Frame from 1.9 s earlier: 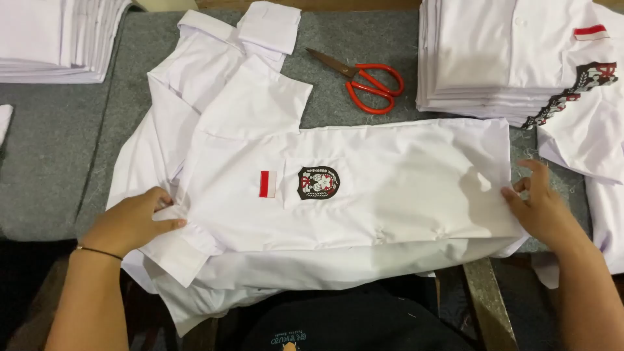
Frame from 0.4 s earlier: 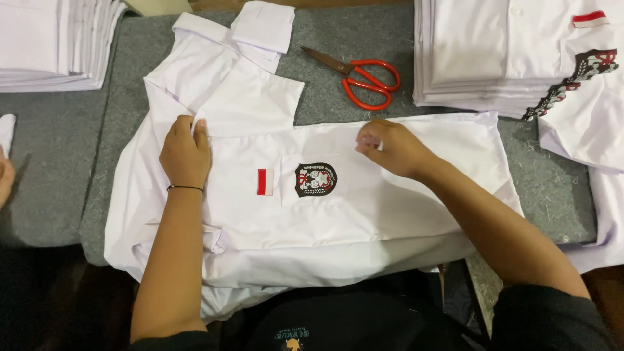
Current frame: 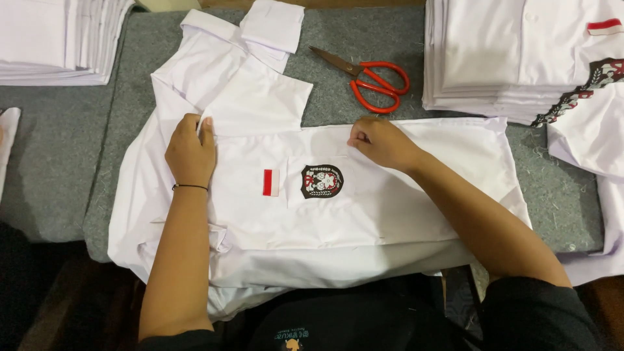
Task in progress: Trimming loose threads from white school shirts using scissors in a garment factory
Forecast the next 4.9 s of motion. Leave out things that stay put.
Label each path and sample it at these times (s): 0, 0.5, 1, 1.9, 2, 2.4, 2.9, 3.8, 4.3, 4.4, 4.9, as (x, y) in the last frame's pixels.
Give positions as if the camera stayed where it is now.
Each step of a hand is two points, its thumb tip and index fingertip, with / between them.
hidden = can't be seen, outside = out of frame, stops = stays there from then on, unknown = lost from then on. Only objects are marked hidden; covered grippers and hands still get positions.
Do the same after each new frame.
white school shirt with badge and flag patch: (338, 195) (338, 197) (338, 196) (338, 196) (338, 196) (338, 196) (338, 196) (340, 195) (335, 207) stops
left hand: (205, 118)/(202, 125) (205, 119)/(202, 126) (205, 125)/(199, 115) (338, 194)/(328, 157) (312, 195)/(305, 160) (266, 191)/(245, 158) (329, 201)/(319, 166) (214, 209)/(177, 180) (191, 219)/(173, 213) (188, 220)/(169, 200) (297, 194)/(280, 166)
right hand: (354, 144)/(355, 143) (389, 106)/(387, 107) (431, 168)/(429, 139) (369, 183)/(373, 150) (419, 168)/(430, 134) (469, 161)/(484, 137) (398, 165)/(411, 130) (512, 190)/(524, 191) (517, 229)/(530, 216) (523, 223)/(545, 205) (407, 178)/(416, 144)

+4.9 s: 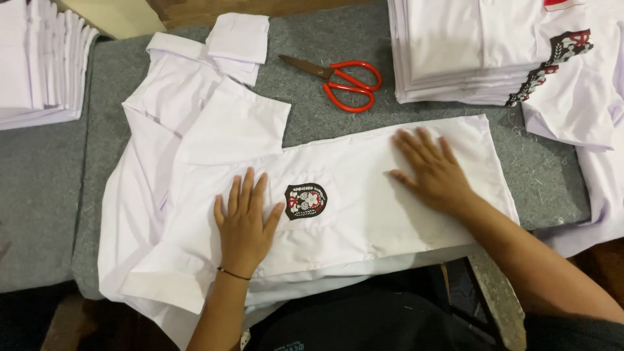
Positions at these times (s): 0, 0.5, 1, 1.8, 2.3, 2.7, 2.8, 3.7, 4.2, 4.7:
left hand: (283, 204)/(263, 178) (279, 205)/(261, 178) (282, 205)/(266, 175) (282, 205)/(269, 175) (280, 205)/(268, 175) (281, 204)/(266, 173) (282, 203)/(266, 174) (212, 221)/(184, 198) (339, 220)/(321, 182) (265, 226)/(240, 194)
right hand: (391, 173)/(395, 139) (419, 163)/(435, 129) (476, 153)/(491, 122) (476, 159)/(488, 128) (329, 213)/(334, 173) (467, 160)/(487, 132) (465, 156)/(490, 129) (452, 167)/(464, 144) (343, 208)/(340, 173) (424, 174)/(436, 144)

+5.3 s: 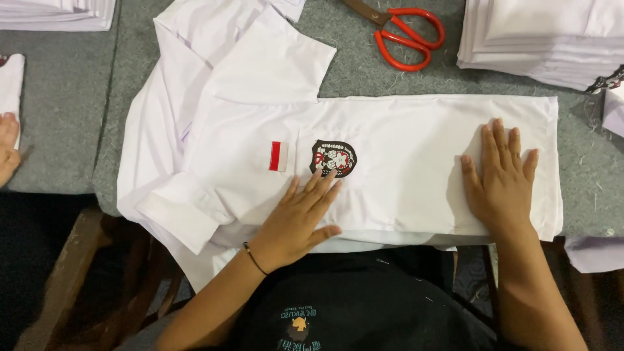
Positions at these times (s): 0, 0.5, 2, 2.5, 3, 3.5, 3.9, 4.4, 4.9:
left hand: (341, 231)/(341, 183) (323, 233)/(309, 182) (334, 185)/(326, 144) (345, 153)/(337, 112) (331, 113)/(326, 71) (327, 101)/(328, 57) (313, 92)/(317, 58) (314, 93)/(314, 53) (315, 93)/(312, 53)
right hand: (466, 158)/(489, 126) (465, 158)/(487, 128) (465, 163)/(488, 131) (382, 162)/(381, 125) (420, 130)/(428, 95) (523, 117)/(570, 92) (371, 173)/(381, 130) (537, 161)/(573, 131) (394, 156)/(406, 114)

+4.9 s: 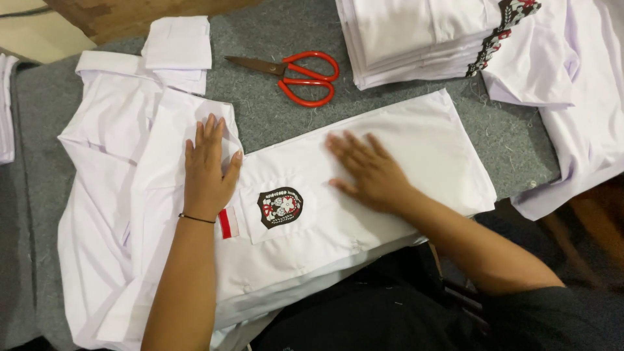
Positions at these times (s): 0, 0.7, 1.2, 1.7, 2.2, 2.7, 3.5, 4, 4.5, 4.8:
left hand: (239, 154)/(222, 120) (239, 157)/(225, 126) (240, 156)/(226, 125) (238, 157)/(224, 127) (239, 156)/(226, 126) (237, 157)/(227, 129) (239, 156)/(228, 127) (239, 156)/(228, 129) (237, 155)/(224, 124) (212, 155)/(196, 129)
right hand: (332, 184)/(327, 144) (382, 144)/(395, 108) (368, 158)/(374, 117) (399, 136)/(416, 101) (363, 188)/(363, 148) (425, 151)/(450, 111) (407, 131)/(418, 99) (320, 217)/(317, 171) (431, 146)/(444, 111) (430, 157)/(450, 115)

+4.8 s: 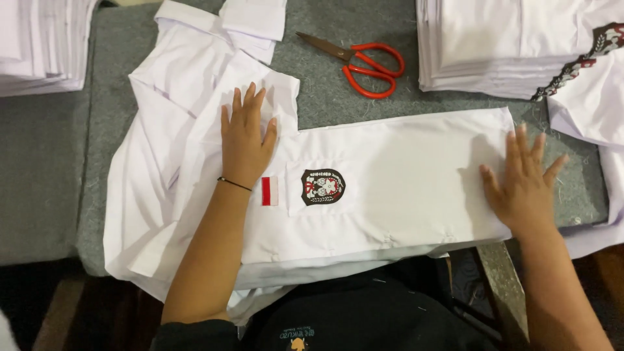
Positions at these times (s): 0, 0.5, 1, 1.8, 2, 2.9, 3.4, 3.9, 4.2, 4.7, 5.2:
white school shirt with badge and flag patch: (339, 198) (339, 198) (339, 198) (341, 197) (337, 188) (290, 152) (295, 161) (303, 159) (304, 161) (311, 169) (311, 169)
left hand: (271, 122)/(263, 93) (347, 216)/(339, 174) (217, 206)/(181, 174) (197, 122)/(196, 133) (155, 110)/(152, 111) (36, 102)/(36, 114) (248, 181)/(254, 168) (302, 168)/(298, 164) (305, 164)/(299, 166) (402, 166)/(409, 168) (339, 246)/(344, 229)
right hand: (484, 168)/(512, 132) (371, 199)/(369, 160) (475, 165)/(493, 132) (520, 111)/(554, 126) (543, 91)/(558, 94) unknown

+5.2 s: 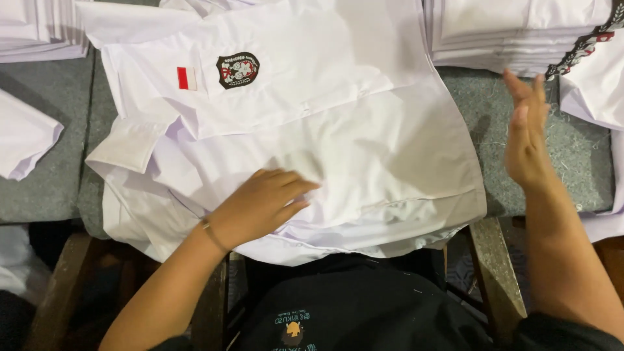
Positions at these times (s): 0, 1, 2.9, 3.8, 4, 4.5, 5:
white school shirt with badge and flag patch: (285, 122) (274, 125) (288, 135) (292, 133) (290, 133) (282, 130) (284, 131)
left hand: (306, 204)/(316, 191) (195, 231)/(201, 219) (124, 200)/(128, 181) (108, 197)/(95, 206) (188, 234)/(189, 243) (253, 256)/(256, 246) (241, 268)/(232, 241)
right hand: (527, 107)/(506, 76) (391, 224)/(384, 219) (510, 120)/(516, 126) (510, 138)/(503, 135) (505, 173)/(501, 169) (515, 148)/(516, 149) (515, 142)/(521, 137)

